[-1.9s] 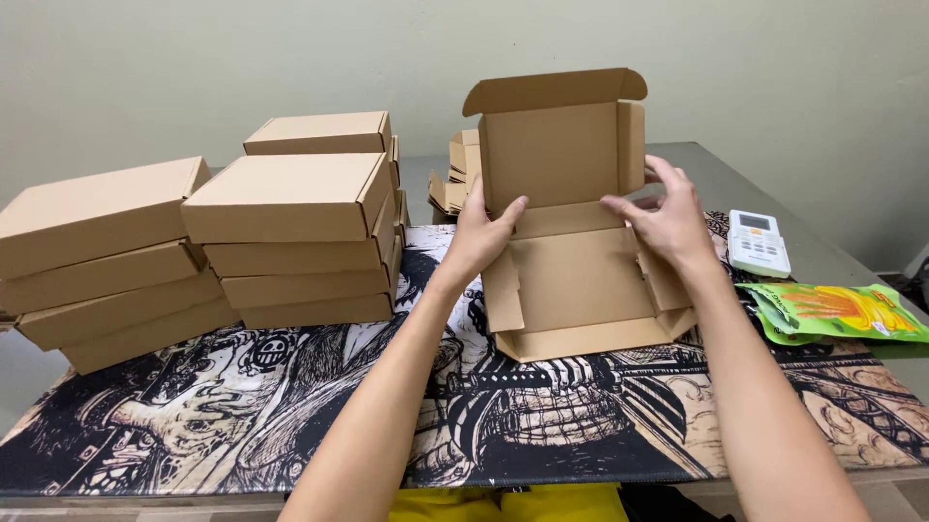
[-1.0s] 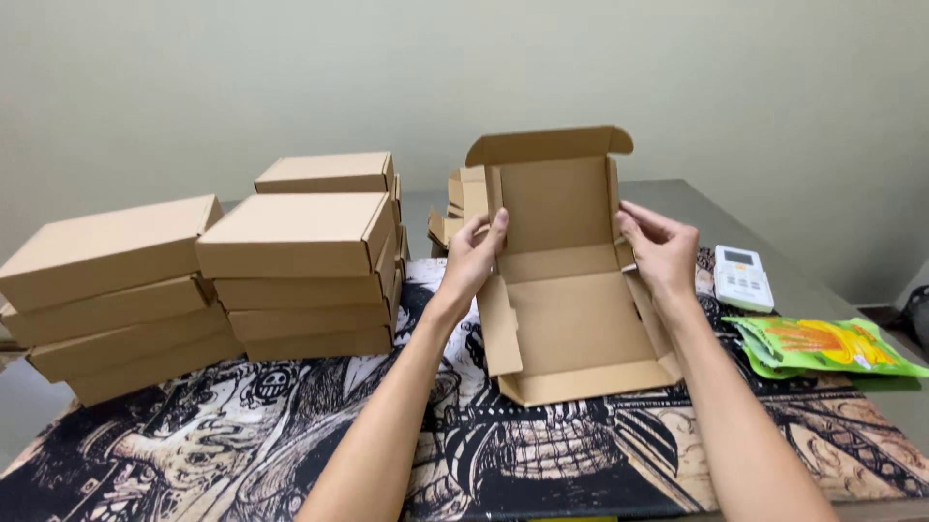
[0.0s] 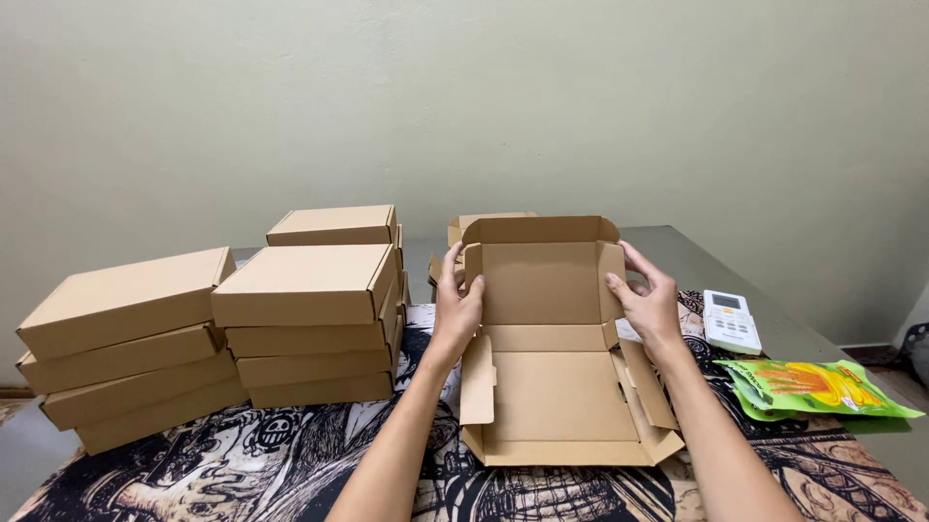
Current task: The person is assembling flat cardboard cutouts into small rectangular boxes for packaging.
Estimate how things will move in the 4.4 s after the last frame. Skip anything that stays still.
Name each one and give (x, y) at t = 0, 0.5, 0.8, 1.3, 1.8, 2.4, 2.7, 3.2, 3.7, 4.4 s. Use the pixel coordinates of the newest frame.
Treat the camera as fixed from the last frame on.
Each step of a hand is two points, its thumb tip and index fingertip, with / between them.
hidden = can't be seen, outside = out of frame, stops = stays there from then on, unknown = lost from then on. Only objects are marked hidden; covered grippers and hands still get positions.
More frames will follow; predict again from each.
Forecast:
brown cardboard mailer box: (552, 341) (551, 341) (552, 342) (556, 357) (554, 373) (554, 373) (550, 365) (550, 290) (565, 286) (563, 276)
left hand: (479, 278)/(464, 238) (479, 282)/(477, 228) (476, 285)/(482, 231) (480, 257)/(482, 231) (479, 264)/(493, 256) (477, 268)/(501, 258) (452, 265)/(468, 248) (418, 281)/(412, 266) (485, 274)/(492, 292) (448, 251)/(516, 269)
right hand: (607, 278)/(620, 239) (612, 284)/(607, 240) (608, 276)/(610, 238) (632, 252)/(626, 237) (619, 266)/(603, 256) (624, 266)/(604, 260) (612, 266)/(619, 240) (716, 279)/(686, 290) (620, 301)/(640, 295) (616, 299)/(636, 291)

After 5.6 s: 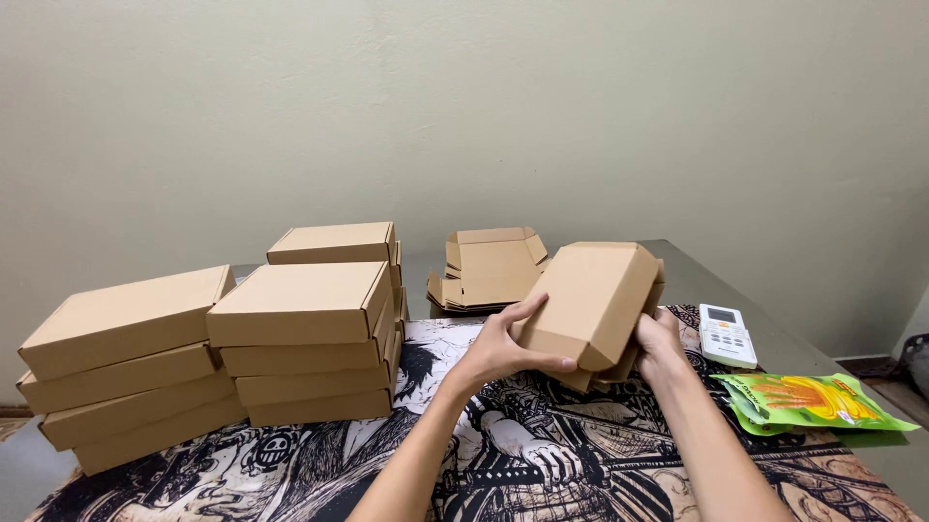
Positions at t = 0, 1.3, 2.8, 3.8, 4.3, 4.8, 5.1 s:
brown cardboard mailer box: (589, 310) (553, 304) (529, 280) (549, 284) (525, 278) (539, 267) (551, 267)
left hand: (570, 371)/(548, 297) (531, 282)/(504, 293) (513, 315)/(494, 324) (543, 350)/(527, 302) (486, 289)/(492, 308) (519, 304)/(485, 305) (507, 313)/(501, 304)
right hand: (617, 311)/(615, 303) (596, 268)/(570, 277) (628, 292)/(632, 274) (607, 320)/(612, 274) (610, 307)/(634, 278) (633, 285)/(648, 265) (634, 285)/(651, 265)

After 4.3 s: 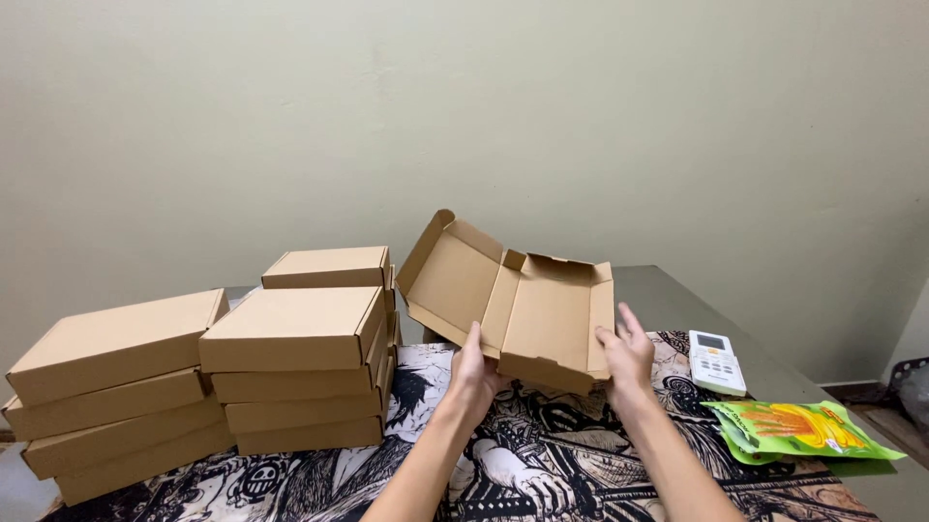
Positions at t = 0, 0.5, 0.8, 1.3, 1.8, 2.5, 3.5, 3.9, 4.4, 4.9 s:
brown cardboard mailer box: (515, 304) (530, 294) (541, 294) (558, 299) (556, 297) (515, 293) (516, 282) (523, 288) (512, 285) (490, 280)
left hand: (477, 316)/(483, 334) (510, 331)/(476, 331) (498, 339)/(492, 331) (502, 336)/(515, 331) (510, 338)/(514, 343) (492, 328)/(478, 339) (505, 320)/(498, 324) (506, 325)/(495, 310) (492, 322)/(484, 311) (476, 320)/(472, 321)
right hand: (599, 334)/(622, 305) (621, 313)/(636, 293) (622, 313)/(638, 293) (617, 311)/(633, 288) (617, 312)/(631, 291) (609, 305)/(610, 297) (562, 315)/(589, 292) (547, 332)/(583, 307) (529, 335)/(550, 310) (542, 346)/(513, 316)

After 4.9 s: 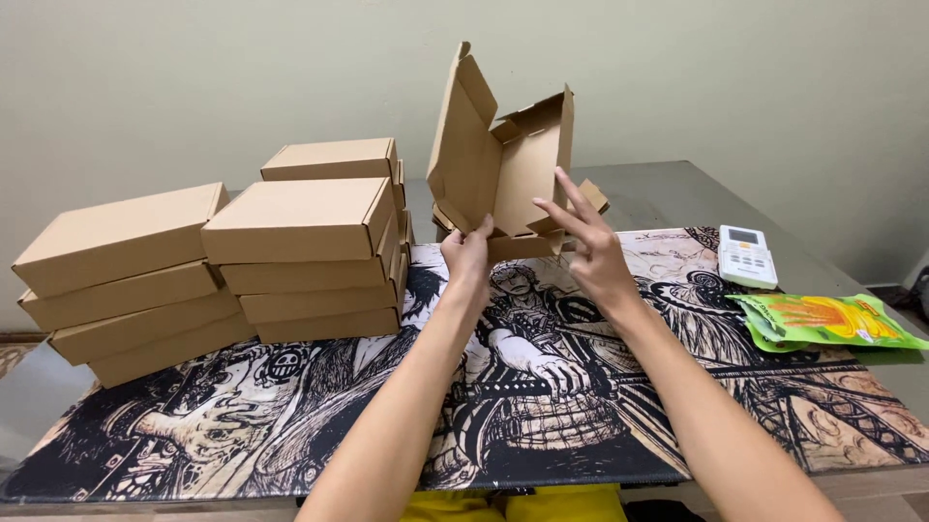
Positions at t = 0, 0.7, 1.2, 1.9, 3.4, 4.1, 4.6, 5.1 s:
brown cardboard mailer box: (505, 167) (503, 163) (570, 152) (563, 168) (582, 162) (581, 165) (580, 202) (568, 214)
left hand: (489, 215)/(484, 217) (472, 194)/(491, 213) (511, 214)/(504, 181) (529, 240)/(510, 226) (536, 227)/(521, 222) (531, 223)/(518, 225) (510, 215)/(508, 232) (499, 224)/(503, 236)
right hand: (563, 237)/(531, 203) (552, 221)/(568, 187) (568, 218)/(578, 207) (554, 245)/(568, 220) (541, 235)/(560, 220) (538, 232)/(559, 223) (697, 198)/(645, 193) (688, 216)/(638, 203)

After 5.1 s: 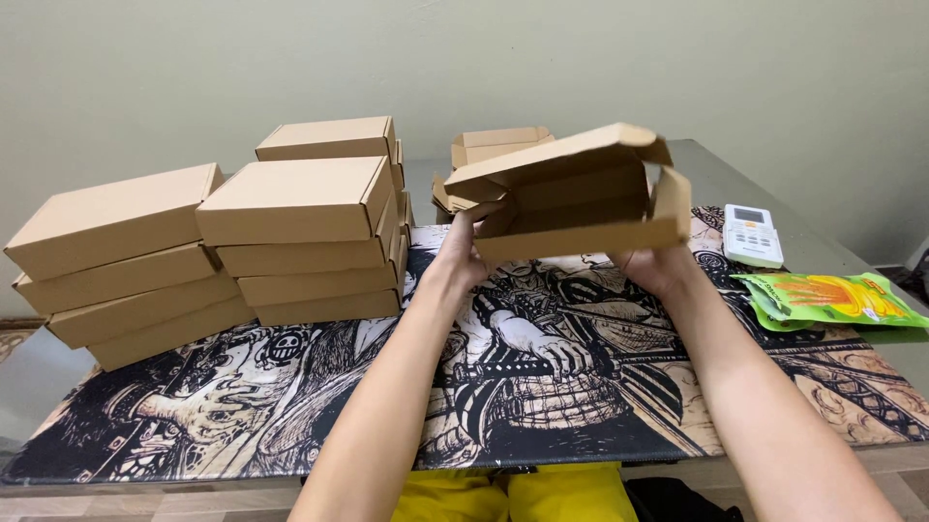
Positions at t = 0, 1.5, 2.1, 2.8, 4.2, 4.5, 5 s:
brown cardboard mailer box: (569, 194) (563, 156) (588, 149) (587, 153) (576, 161) (571, 165) (597, 156)
left hand: (499, 205)/(503, 217) (528, 167)/(504, 180) (541, 173)/(507, 147) (553, 184)/(514, 154) (531, 205)/(542, 174) (533, 201)/(548, 181) (566, 200)/(558, 179)
right hand: (692, 196)/(642, 182) (633, 178)/(598, 187) (652, 167)/(602, 179) (658, 170)/(605, 183) (631, 177)/(600, 184) (618, 182)/(604, 185) (642, 173)/(616, 182)

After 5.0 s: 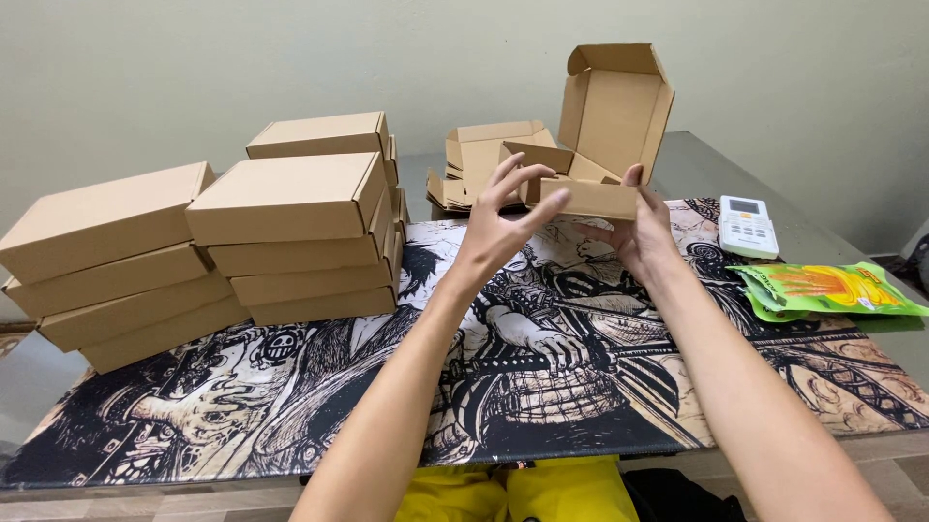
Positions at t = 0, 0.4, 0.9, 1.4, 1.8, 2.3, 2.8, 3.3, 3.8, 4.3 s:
brown cardboard mailer box: (589, 148) (583, 146) (592, 140) (567, 140) (586, 145) (542, 152) (565, 171) (590, 180) (603, 185) (600, 180)
left hand: (559, 193)/(550, 172) (568, 212)/(544, 186) (558, 199)/(544, 199) (562, 203)/(543, 222) (551, 198)/(514, 161) (570, 247)/(550, 204) (567, 261)/(554, 226) (567, 261)/(558, 238) (574, 266)/(560, 241) (578, 263)/(561, 240)
right hand: (635, 164)/(609, 174) (635, 161)/(609, 175) (641, 158)/(614, 165) (585, 185)/(587, 194) (599, 189)/(599, 204) (550, 213)/(550, 227) (557, 216)/(569, 231) (565, 213)/(575, 223) (565, 216)/(583, 226) (560, 216)/(581, 229)

